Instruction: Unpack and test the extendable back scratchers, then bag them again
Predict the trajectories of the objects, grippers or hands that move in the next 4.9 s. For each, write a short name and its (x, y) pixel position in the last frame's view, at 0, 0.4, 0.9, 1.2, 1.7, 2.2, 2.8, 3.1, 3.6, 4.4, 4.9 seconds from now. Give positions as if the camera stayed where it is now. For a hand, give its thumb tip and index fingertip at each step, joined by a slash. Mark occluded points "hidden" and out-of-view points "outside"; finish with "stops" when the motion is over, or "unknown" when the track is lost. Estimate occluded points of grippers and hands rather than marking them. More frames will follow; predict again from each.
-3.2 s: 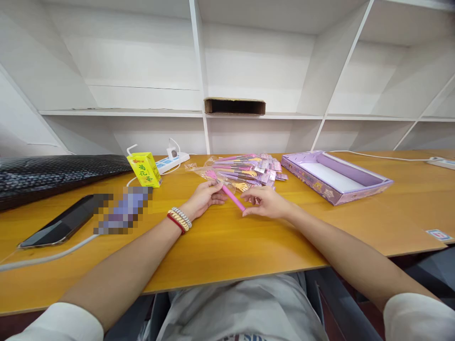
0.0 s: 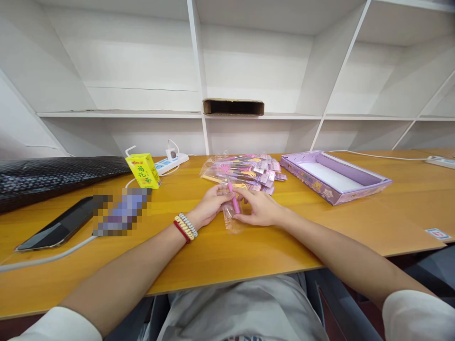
pink back scratcher: (230, 188) (230, 188) (231, 186) (230, 186) (229, 187) (228, 185) (225, 185) (224, 183) (219, 179) (228, 180) (229, 180)
clear plastic sleeve: (228, 190) (228, 190) (230, 190) (229, 190) (229, 189) (228, 187) (225, 184) (224, 182) (219, 178) (225, 172) (225, 172)
left hand: (236, 195)/(232, 188) (235, 194)/(231, 188) (237, 197)/(233, 190) (237, 195)/(232, 190) (237, 197)/(231, 191) (238, 198)/(232, 190) (237, 197)/(228, 188) (235, 196)/(228, 185) (232, 192)/(226, 180) (238, 199)/(235, 186) (239, 206)/(235, 186)
right hand: (237, 217)/(230, 187) (241, 214)/(230, 194) (238, 213)/(233, 197) (238, 212)/(236, 198) (236, 213)/(234, 198) (236, 213)/(235, 199) (241, 212)/(236, 211) (241, 221)/(236, 215) (242, 217)/(239, 216) (241, 206)/(242, 206) (241, 205)/(246, 207)

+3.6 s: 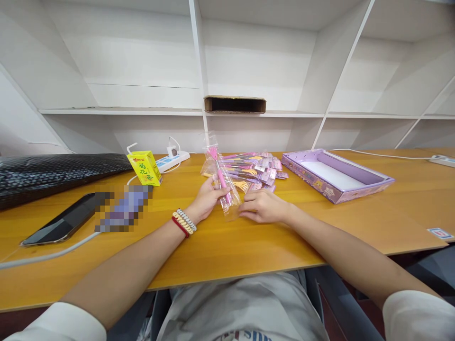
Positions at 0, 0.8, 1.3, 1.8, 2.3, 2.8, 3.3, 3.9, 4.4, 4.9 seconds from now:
pink back scratcher: (220, 176) (229, 178) (230, 178) (233, 178) (235, 180) (237, 181) (244, 180) stops
clear plastic sleeve: (220, 175) (226, 170) (226, 170) (230, 169) (234, 174) (236, 175) (245, 173) (243, 169) stops
left hand: (233, 189)/(227, 178) (239, 197)/(236, 184) (240, 204)/(237, 184) (241, 205)/(239, 181) (241, 206)/(242, 187) (242, 208)/(243, 186) (240, 199)/(244, 200) (243, 209)/(239, 208) stops
right hand: (243, 215)/(240, 213) (242, 203)/(243, 204) (243, 203)/(247, 205) unknown

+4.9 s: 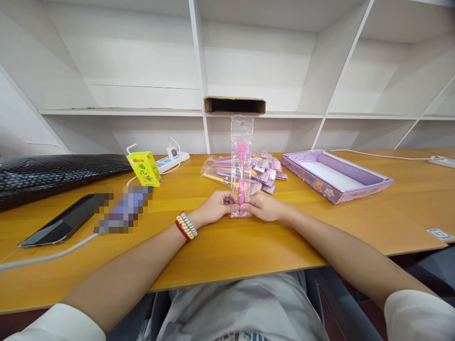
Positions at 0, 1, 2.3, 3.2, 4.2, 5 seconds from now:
pink back scratcher: (242, 179) (243, 176) (246, 174) (234, 178) (243, 183) (240, 188)
clear plastic sleeve: (242, 168) (244, 163) (246, 166) (234, 175) (245, 180) (246, 184)
left hand: (244, 209)/(239, 208) (244, 205)/(241, 208) (245, 202)/(242, 203) (228, 192)/(227, 196) (232, 196)/(231, 199) (224, 193)/(222, 191)
right hand: (241, 210)/(244, 214) (242, 204)/(242, 212) (242, 201)/(250, 213) (246, 203)/(252, 206) (280, 170)/(283, 163) (277, 173)/(277, 172)

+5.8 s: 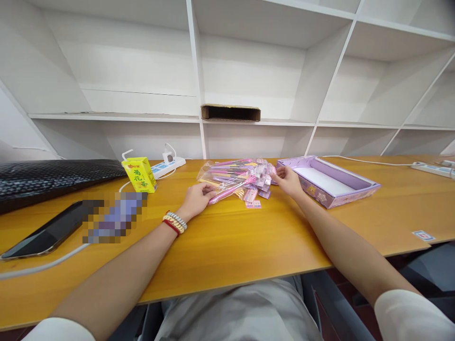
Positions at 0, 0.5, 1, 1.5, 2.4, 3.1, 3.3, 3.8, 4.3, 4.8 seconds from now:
small pink label card: (253, 204) (251, 204) (259, 201) (271, 173) (276, 173) (278, 172) (278, 171) (276, 170) (279, 170) (281, 169)
right hand: (272, 174)/(277, 172) (255, 209)/(259, 206) (258, 206)/(264, 203) (271, 176)/(272, 181) (275, 171)/(277, 173) (276, 170)/(282, 167) (277, 169)/(280, 167) (277, 169)/(281, 167) (279, 168)/(277, 168) (280, 167)/(281, 168)

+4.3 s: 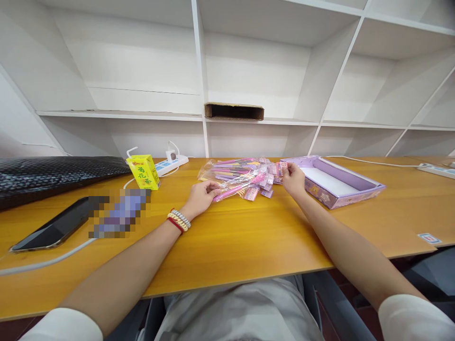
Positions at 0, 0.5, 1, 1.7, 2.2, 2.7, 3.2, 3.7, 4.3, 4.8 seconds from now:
small pink label card: (282, 170) (284, 169) (282, 170) (278, 172) (274, 174) (271, 176) (270, 176) (271, 176) (272, 179) (268, 179)
left hand: (221, 190)/(219, 189) (222, 191)/(221, 190) (222, 191)/(220, 190) (222, 191)/(220, 190) (221, 191)/(220, 190) (221, 191)/(219, 190) (221, 191)/(220, 190) (221, 191)/(220, 190) (222, 192)/(221, 190) (208, 185)/(210, 184)
right hand: (282, 167)/(280, 167) (283, 166)/(284, 167) (280, 170)/(282, 167) (276, 170)/(280, 167) (274, 176)/(274, 174) (274, 179)/(273, 174) (273, 178)/(273, 172) (276, 171)/(272, 172) (272, 178)/(275, 178) (268, 177)/(272, 179)

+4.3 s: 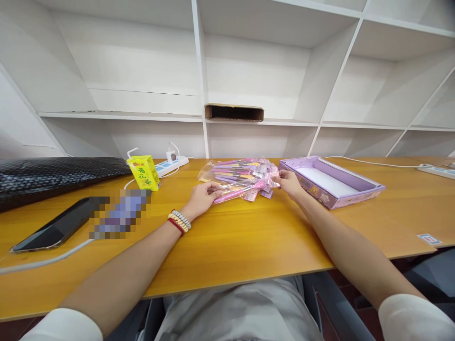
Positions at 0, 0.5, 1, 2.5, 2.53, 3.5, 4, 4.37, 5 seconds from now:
pink back scratcher: (240, 192) (234, 187) (228, 173) (234, 175) stops
clear plastic sleeve: (245, 189) (239, 184) (233, 173) (239, 175) stops
small pink label card: (272, 180) (268, 180) (257, 176) hidden hidden hidden hidden hidden hidden
left hand: (223, 193)/(221, 191) (208, 185)/(210, 185) (208, 167)/(205, 163) (198, 189)/(196, 186) (198, 188)/(196, 185) (199, 189)/(197, 184) (199, 189)/(197, 186) (199, 189)/(197, 186) (212, 193)/(213, 184)
right hand: (272, 178)/(275, 178) (268, 178)/(272, 180) (256, 177)/(255, 172) (276, 195)/(276, 194) stops

